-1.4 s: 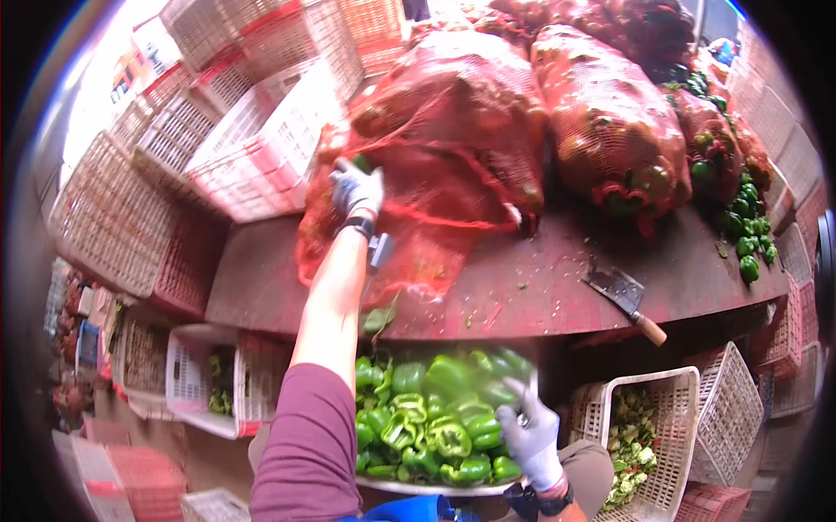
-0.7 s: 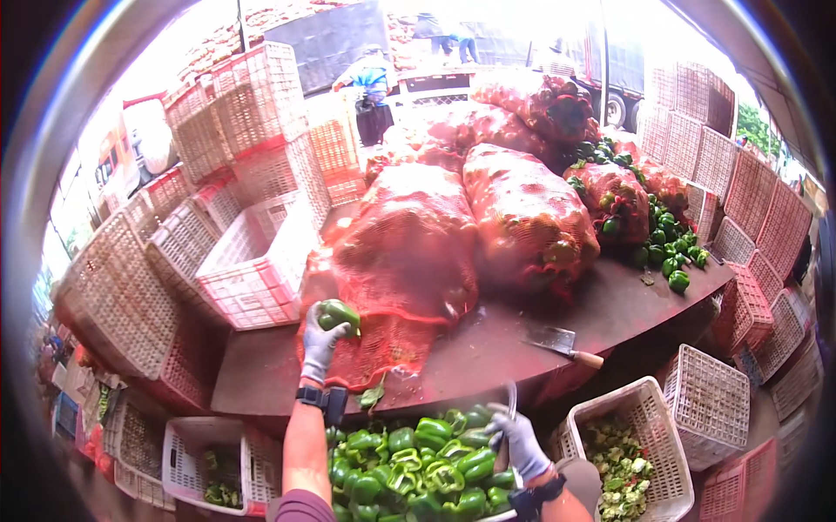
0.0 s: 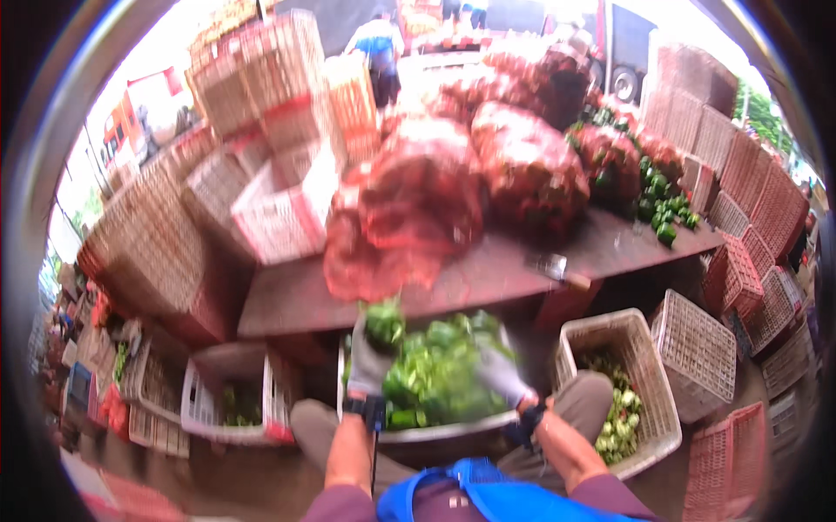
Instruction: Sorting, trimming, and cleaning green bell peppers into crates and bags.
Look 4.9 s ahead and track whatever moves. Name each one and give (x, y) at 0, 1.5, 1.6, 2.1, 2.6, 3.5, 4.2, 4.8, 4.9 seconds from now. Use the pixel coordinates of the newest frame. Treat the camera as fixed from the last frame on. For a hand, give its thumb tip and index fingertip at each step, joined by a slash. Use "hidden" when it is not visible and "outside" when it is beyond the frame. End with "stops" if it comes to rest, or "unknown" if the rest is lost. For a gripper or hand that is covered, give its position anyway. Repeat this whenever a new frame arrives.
small curved knife: hidden (436, 395) (437, 400) (435, 400) (437, 392) (439, 375) (442, 369) (570, 310) (593, 309)
green bell pepper: (383, 325) (422, 387) (421, 389) (419, 393) (427, 398) (430, 401) (415, 386) (384, 332) (406, 321)
left hand: (361, 314)/(381, 307) (397, 377)/(422, 370) (397, 380)/(420, 373) (407, 394)/(418, 381) (411, 399)/(427, 392) (437, 414)/(422, 371) (445, 388)/(424, 360) (404, 335)/(384, 312) (420, 329)/(403, 303)
right hand: (477, 365)/(478, 358) (450, 406)/(438, 370) (449, 411)/(437, 375) (446, 407)/(429, 373) (435, 405)/(428, 380) (436, 396)/(441, 407) (438, 402)/(438, 399) (567, 337)/(576, 319) (587, 332)/(596, 317)

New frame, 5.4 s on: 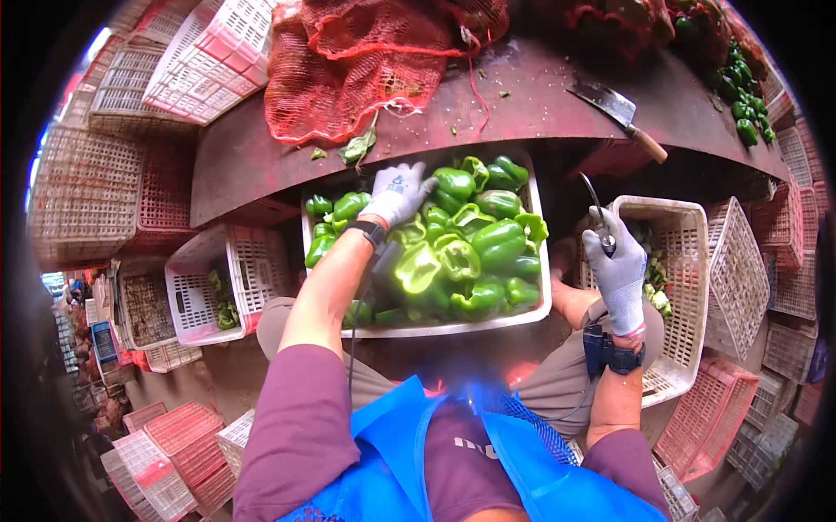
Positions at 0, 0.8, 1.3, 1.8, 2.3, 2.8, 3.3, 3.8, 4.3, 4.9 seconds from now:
small curved knife: (597, 209) (561, 191) (533, 205) (527, 214) (520, 221) (537, 199) (553, 178) (548, 149) (512, 154) hidden
green bell pepper: hidden hidden hidden hidden hidden hidden hidden hidden (462, 38) (392, 179)
red mesh sack of peppers: (398, 26) (398, 26) (398, 26) (398, 26) (398, 26) (398, 26) (398, 26) outside outside (399, 2)
left hand: (433, 182)/(418, 169) (412, 284)/(416, 265) (398, 317)/(398, 302) (406, 308)/(404, 287) (447, 290)/(442, 255) (448, 307)/(448, 274) (455, 270)/(450, 245) (447, 41)/(442, 29) (468, 41)/(457, 39) (354, 164)/(393, 159)
right hand: (589, 233)/(597, 210) (557, 226)/(562, 203) (531, 229)/(536, 202) (523, 241)/(528, 212) (514, 251)/(514, 219) (517, 274)/(517, 241) (532, 210)/(525, 190) (528, 174)/(528, 157) (514, 190)/(521, 157) (438, 211)/(447, 153)

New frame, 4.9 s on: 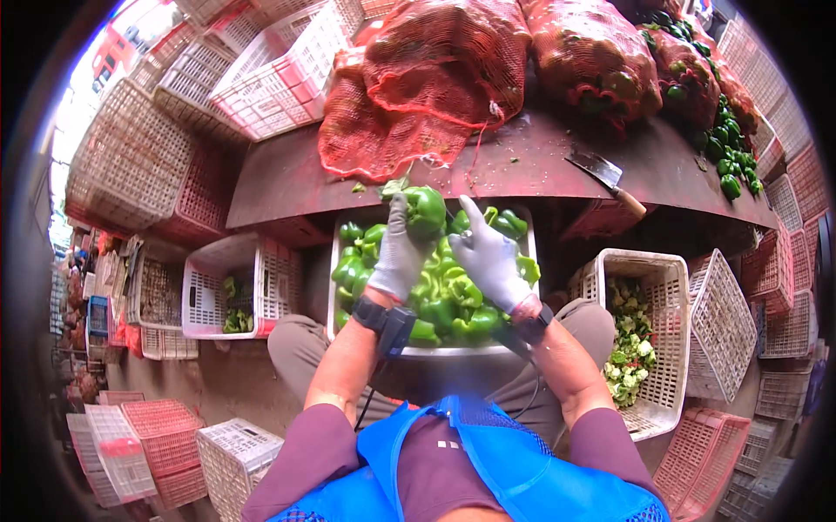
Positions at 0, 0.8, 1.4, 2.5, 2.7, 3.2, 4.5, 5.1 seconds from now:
small curved knife: hidden hidden hidden (443, 289) (436, 297) (413, 320) hidden (468, 263)
green bell pepper: (423, 213) (425, 276) (424, 303) (403, 297) (404, 289) (415, 295) (426, 305) (430, 286)
left hand: (397, 195)/(425, 198) (406, 268)/(420, 270) (401, 285)/(419, 294) (379, 282)/(403, 276) (390, 287)/(395, 266) (415, 296)/(432, 291) (417, 292)/(433, 284) (427, 291)/(432, 268)
right hand: (454, 242)/(466, 198) (445, 304)/(450, 259) (433, 332)/(434, 329) (428, 303)/(428, 304) (416, 307)/(423, 288) (429, 323)/(426, 304) (437, 313)/(436, 297) (450, 277)/(446, 277)

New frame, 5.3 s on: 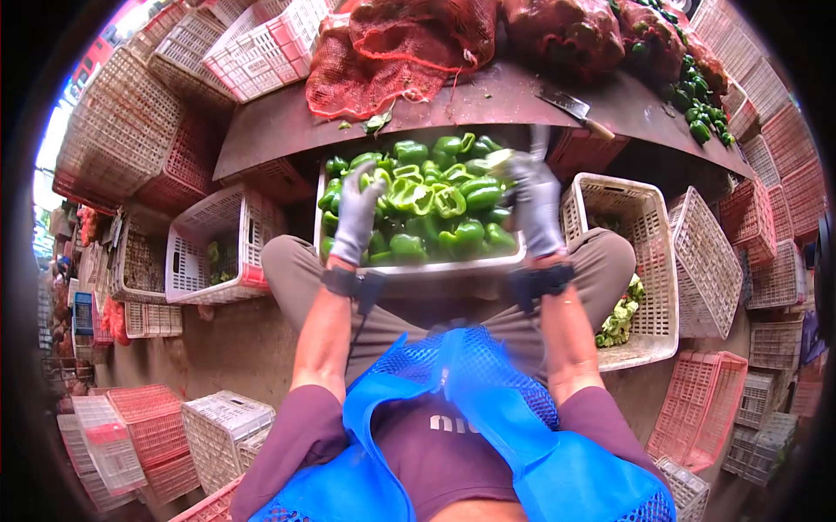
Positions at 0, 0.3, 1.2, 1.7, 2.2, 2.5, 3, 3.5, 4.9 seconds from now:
small curved knife: (538, 146) (652, 172) (409, 180) (510, 164) (629, 159) (644, 183) (636, 177) (663, 229) (535, 115)
green bell pepper: (371, 180) (378, 162) hidden hidden hidden hidden hidden hidden hidden
red mesh sack of peppers: (421, 30) (421, 30) (421, 30) (421, 30) (421, 30) (421, 30) (421, 30) (421, 30) (430, 7)
cut green pepper piece: hidden hidden hidden (404, 226) (485, 238) (499, 219) hidden hidden hidden
left hand: (384, 183)/(376, 164) (391, 170)/(376, 144) (394, 219)/(388, 194) (416, 219)/(398, 198) (488, 248)/(497, 211) (510, 261)/(521, 234) (517, 255)/(527, 229) (526, 259)/(533, 232) (453, 28)/(448, 26)
right hand: (515, 161)/(510, 160) (634, 182)/(645, 174) (430, 192)/(428, 189) (410, 225)/(412, 229) (591, 163)/(589, 159) (618, 179)/(616, 174) (608, 174)/(603, 170) (645, 202)/(642, 195) (526, 113)/(525, 111)

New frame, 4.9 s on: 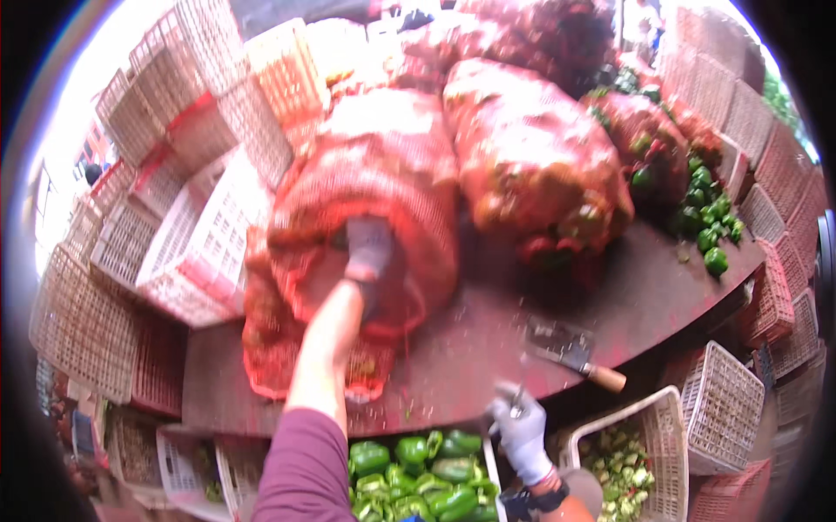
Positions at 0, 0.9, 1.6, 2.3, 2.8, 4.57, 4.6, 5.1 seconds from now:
small curved knife: (516, 398) (469, 423) (538, 435) outside outside outside stops
green bell pepper: hidden hidden (360, 463) outside outside outside outside outside
red mesh sack of peppers: (370, 202) (377, 204) (361, 246) stops
left hand: (404, 232)/(398, 227) (420, 289)/(408, 265) (320, 457)/(344, 445) (341, 520)/(378, 509) outside/(392, 518) outside/(384, 521) outside/(385, 518) outside
right hand: (503, 402)/(504, 388) (461, 445)/(468, 421) (495, 436)/(497, 434) outside outside/(405, 517) outside outside outside

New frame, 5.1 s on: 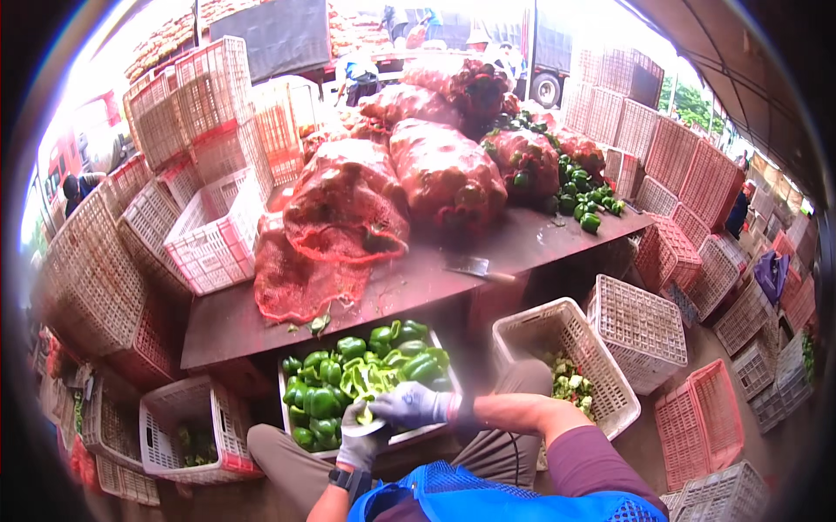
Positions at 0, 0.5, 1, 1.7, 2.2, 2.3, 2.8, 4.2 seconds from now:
small curved knife: (366, 428) (361, 421) (376, 388) (394, 351) (414, 336) (417, 338) (388, 343) hidden
green bell pepper: (364, 415) (371, 418) (365, 387) (361, 378) (372, 366) (375, 366) hidden hidden
left hand: (355, 403)/(376, 399) (355, 404)/(375, 399) (349, 379)/(366, 367) (365, 381)/(351, 370) (387, 382)/(382, 353) (386, 379)/(383, 353) (384, 366)/(383, 360) (374, 378)/(387, 384)
right hand: (385, 421)/(370, 409) (388, 422)/(374, 409) (373, 379)/(368, 373) (380, 366)/(383, 371) (405, 355)/(410, 354) (406, 359)/(412, 357) (385, 374)/(390, 358) (383, 379)/(386, 374)

